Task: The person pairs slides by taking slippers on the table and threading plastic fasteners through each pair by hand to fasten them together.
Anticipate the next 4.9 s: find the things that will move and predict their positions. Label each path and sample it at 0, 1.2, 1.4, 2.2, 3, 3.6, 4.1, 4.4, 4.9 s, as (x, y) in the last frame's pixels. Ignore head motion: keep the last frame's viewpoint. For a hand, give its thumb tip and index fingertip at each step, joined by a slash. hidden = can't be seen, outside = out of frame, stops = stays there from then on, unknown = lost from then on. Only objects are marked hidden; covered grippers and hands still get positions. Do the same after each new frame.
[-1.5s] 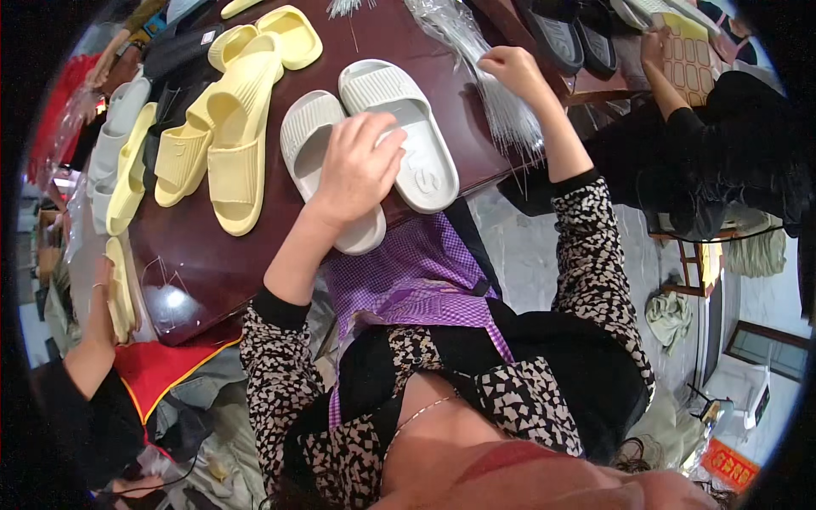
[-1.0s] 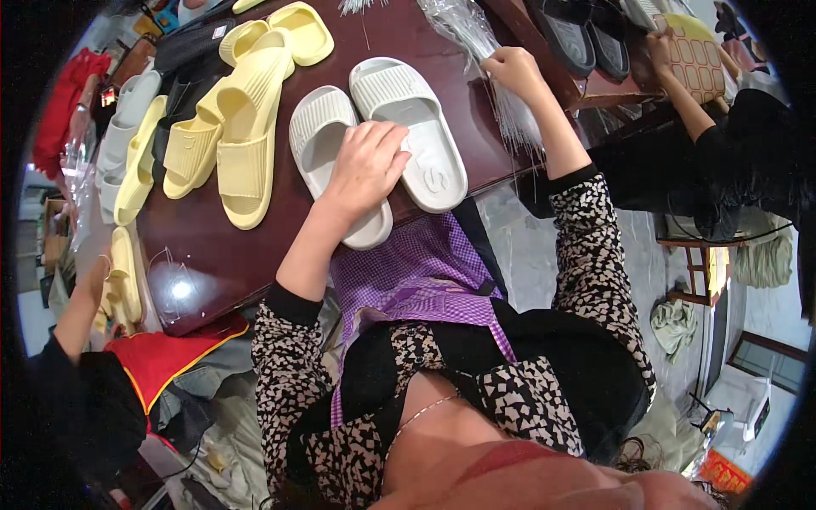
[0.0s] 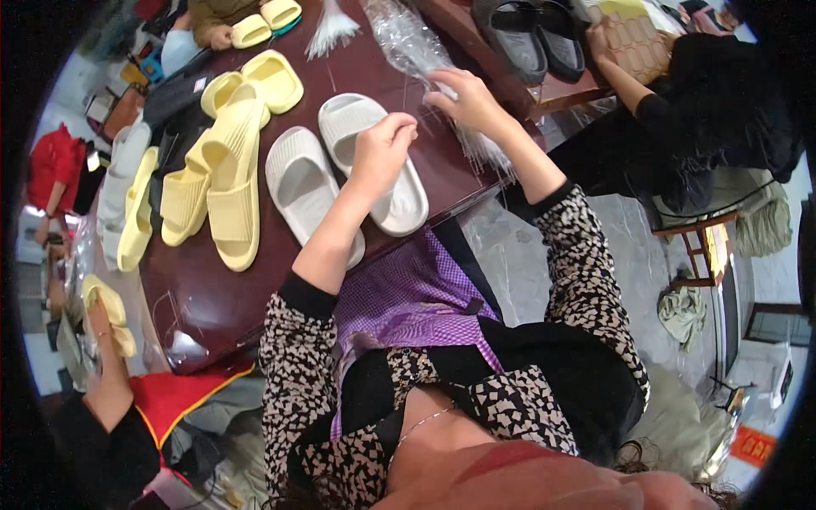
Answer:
thin clear plastic fastener: (407, 99) (371, 193) (372, 204) (399, 257) (352, 185) (327, 124) (325, 112) (336, 111) (322, 99)
left hand: (413, 130)/(415, 122) (363, 216)/(373, 217) (360, 230)/(370, 228) (371, 271)/(369, 262) (346, 195)/(343, 197) (359, 196)/(356, 191) (342, 190)/(335, 180) (330, 124)/(328, 114) (314, 120)/(321, 118)
right hand: (431, 98)/(427, 78) (387, 190)/(363, 190) (399, 188)/(380, 180) (438, 231)/(423, 231) (394, 100)/(402, 100) (329, 111)/(322, 109) (330, 96)/(326, 93) (339, 106)/(334, 105) (334, 107)/(330, 105)

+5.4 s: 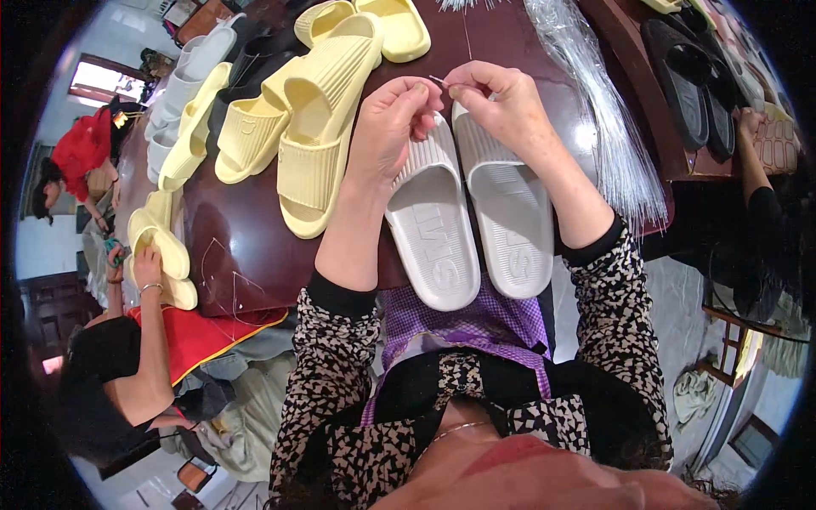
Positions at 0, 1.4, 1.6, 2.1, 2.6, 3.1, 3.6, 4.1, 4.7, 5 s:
light gray slide: (431, 217) (431, 217) (431, 217) (431, 217) (483, 187) (667, 8) (682, 55) stops
light gray slide: (507, 208) (507, 208) (507, 208) (490, 213) (532, 113) (735, 42) (723, 89) stops
yellow slide: (312, 172) (312, 172) (312, 172) (312, 172) (320, 159) (344, 164) (413, 178) (435, 183) (435, 158) (451, 159)
yellow slide: (337, 74) (337, 74) (337, 74) (337, 74) (341, 73) (361, 70) (395, 89) (396, 92) (389, 77) (380, 91)
thin clear plastic fastener: (440, 82) (432, 100) (431, 95) (413, 136) hidden hidden hidden hidden hidden hidden
left hand: (422, 89)/(435, 91) (419, 100)/(428, 105) (418, 100)/(428, 102) (319, 109)/(322, 94) (284, 135)/(282, 130) (306, 135)/(305, 134) (367, 143)/(371, 139) (387, 151)/(391, 165) (370, 96)/(354, 88) (358, 115)/(341, 100)
right hand: (457, 89)/(451, 83) (444, 98)/(438, 94) (442, 99)/(436, 94) (477, 221)/(462, 200) (512, 146)/(519, 140) (664, 3)/outside (446, 112)/(447, 94) (474, 215)/(471, 163) (485, 174)/(484, 154) (505, 162)/(498, 144)

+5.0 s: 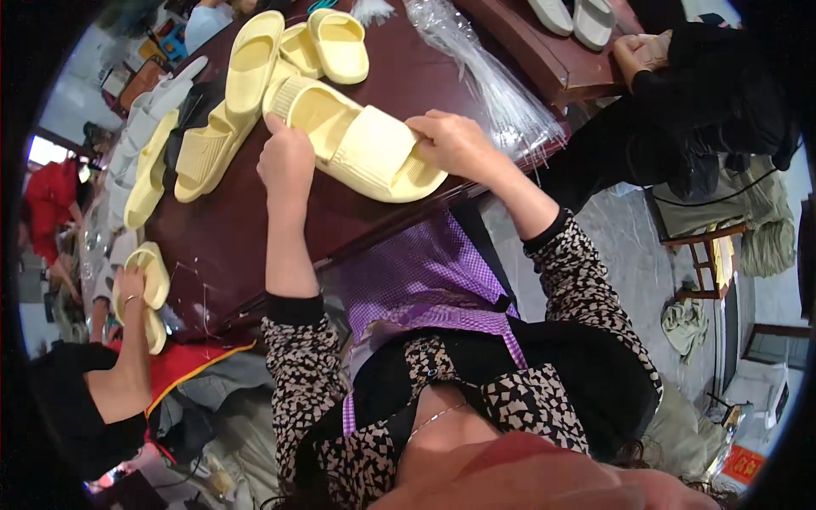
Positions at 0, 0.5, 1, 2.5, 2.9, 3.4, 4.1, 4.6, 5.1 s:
yellow slide: (374, 153) (424, 161) (385, 170) stops
yellow slide: (306, 112) (293, 180) (320, 166) (314, 175) stops
thin clear plastic fastener: hidden hidden hidden (472, 89) (447, 86) (323, 128) (372, 194) (389, 244) (380, 194)
left hand: (290, 133)/(274, 123) (251, 166)/(245, 147) (285, 150)/(270, 133) (484, 129)/(485, 124) (459, 113)/(459, 117) (378, 172)/(385, 176) (353, 228)/(358, 224) (346, 256)/(344, 247) (353, 225)/(351, 219)
right hand: (420, 142)/(410, 130) (453, 101)/(440, 97) (449, 33)/(451, 29) (458, 94)/(455, 102) (467, 70)/(463, 54) (464, 67)/(457, 51) (413, 169)/(394, 165) (444, 209)/(434, 209) (417, 179)/(415, 176)

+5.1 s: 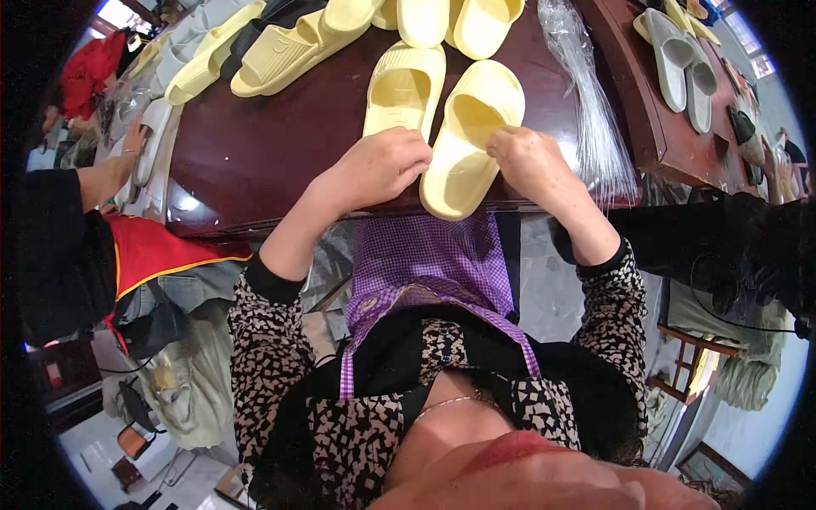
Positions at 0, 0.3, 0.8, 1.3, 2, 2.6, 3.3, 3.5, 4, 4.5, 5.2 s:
yellow slide: (472, 140) (472, 140) (493, 139) (491, 136) (506, 142) stops
yellow slide: (403, 105) (403, 105) (420, 148) (423, 141) (431, 130) stops
thin clear plastic fastener: (459, 150) (453, 131) (457, 134) (457, 123) (465, 81) (484, 81) (463, 52) (457, 37) (458, 35) (454, 37) (455, 44)
left hand: (423, 168)/(423, 161) (424, 124)/(423, 119) (446, 143)/(444, 141) (449, 139)/(445, 138) (458, 145)/(455, 141) (475, 142)/(476, 129) (450, 50)/(454, 52) (442, 33)/(447, 37) (450, 34)/(452, 36) (444, 33)/(450, 39) (451, 42)/(456, 49)
right hand: (497, 152)/(495, 149) (497, 144)/(493, 135) (531, 147)/(524, 126) (520, 79)/(530, 92) (450, 37)/(452, 46) (459, 42)/(459, 51) (478, 36)/(473, 41) (475, 32)/(467, 33) (465, 36)/(459, 34) (463, 41)/(460, 43) (463, 44)/(461, 43)

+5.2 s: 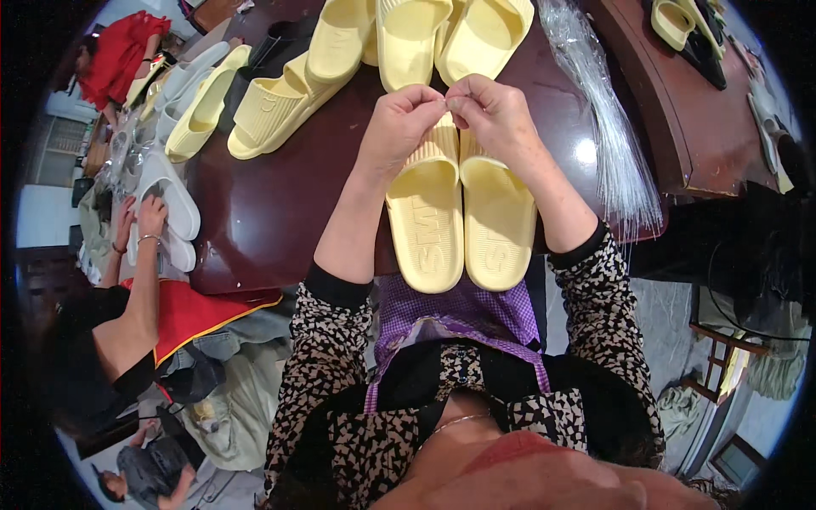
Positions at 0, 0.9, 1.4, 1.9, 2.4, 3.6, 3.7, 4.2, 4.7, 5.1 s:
yellow slide: (497, 210) (513, 185) (627, 116) (711, 103) (718, 96) (699, 125) stops
yellow slide: (426, 208) (443, 190) (558, 118) (677, 66) (670, 82) (652, 96) stops
yellow slide: hidden hidden (458, 40) (591, 40) (610, 28) (610, 28) (610, 28) (610, 28) hidden hidden
pale gray slide: hidden hidden hidden hidden (232, 57) (347, 125) (353, 120) (356, 127) (376, 159) (435, 167)
pale gray slide: hidden hidden hidden hidden (281, 15) (432, 96) (439, 94) (452, 94) (537, 149) (505, 180)
thin clear plastic fastener: (446, 101) (462, 105) hidden hidden hidden hidden hidden hidden hidden hidden
left hand: (443, 100)/(448, 106) (399, 80)/(393, 72) (471, 15)/(462, 6) (627, 36)/(626, 30) (616, 129)/(626, 116) (330, 154)/(317, 143) (328, 146)/(318, 137) (329, 143)/(335, 152) (314, 125)/(317, 125) (417, 102)/(408, 86)
right hand: (454, 99)/(452, 97) (481, 164)/(481, 135) (575, 98)/(576, 73) (696, 51)/(696, 41) (685, 74)/(687, 61) (511, 88)/(511, 79) (488, 85)/(491, 78) (496, 81)/(493, 90) (580, 76)/(574, 73) (565, 63)/(566, 58)

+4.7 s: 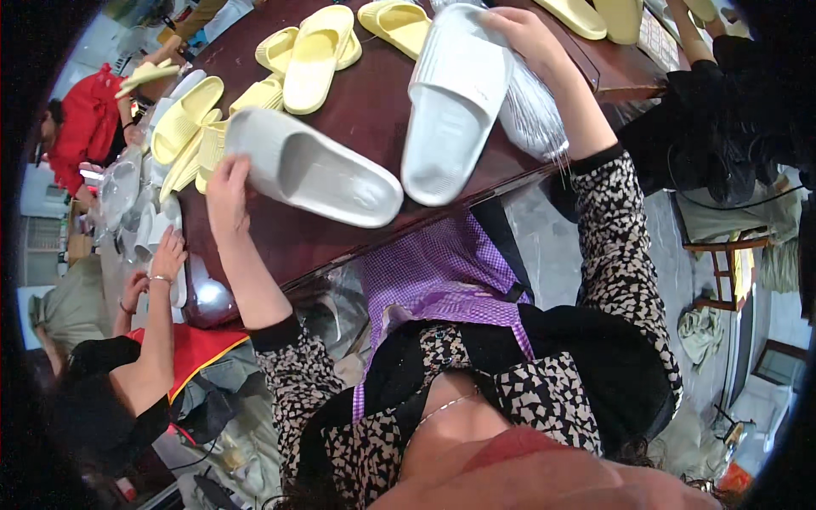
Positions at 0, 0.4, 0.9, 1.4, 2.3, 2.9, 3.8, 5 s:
pale gray slide: (312, 168) (370, 159) (360, 177) stops
pale gray slide: (455, 105) (433, 150) stops
thin clear plastic fastener: hidden hidden hidden hidden hidden hidden (492, 58) (281, 92)
left hand: (241, 155)/(246, 154) (327, 102)/(317, 90) (430, 201)/(426, 185) (438, 213)/(431, 196) (421, 160)/(419, 143) (442, 156)/(443, 141) (502, 97)/(501, 89) (271, 89)/(269, 84)
right hand: (480, 19)/(476, 20) (466, 14)/(469, 11) (533, 97)/(547, 94) (540, 102)/(554, 103) (526, 91)/(522, 83) (470, 40)/(470, 35) (483, 39)/(482, 37) (491, 73)/(487, 62)

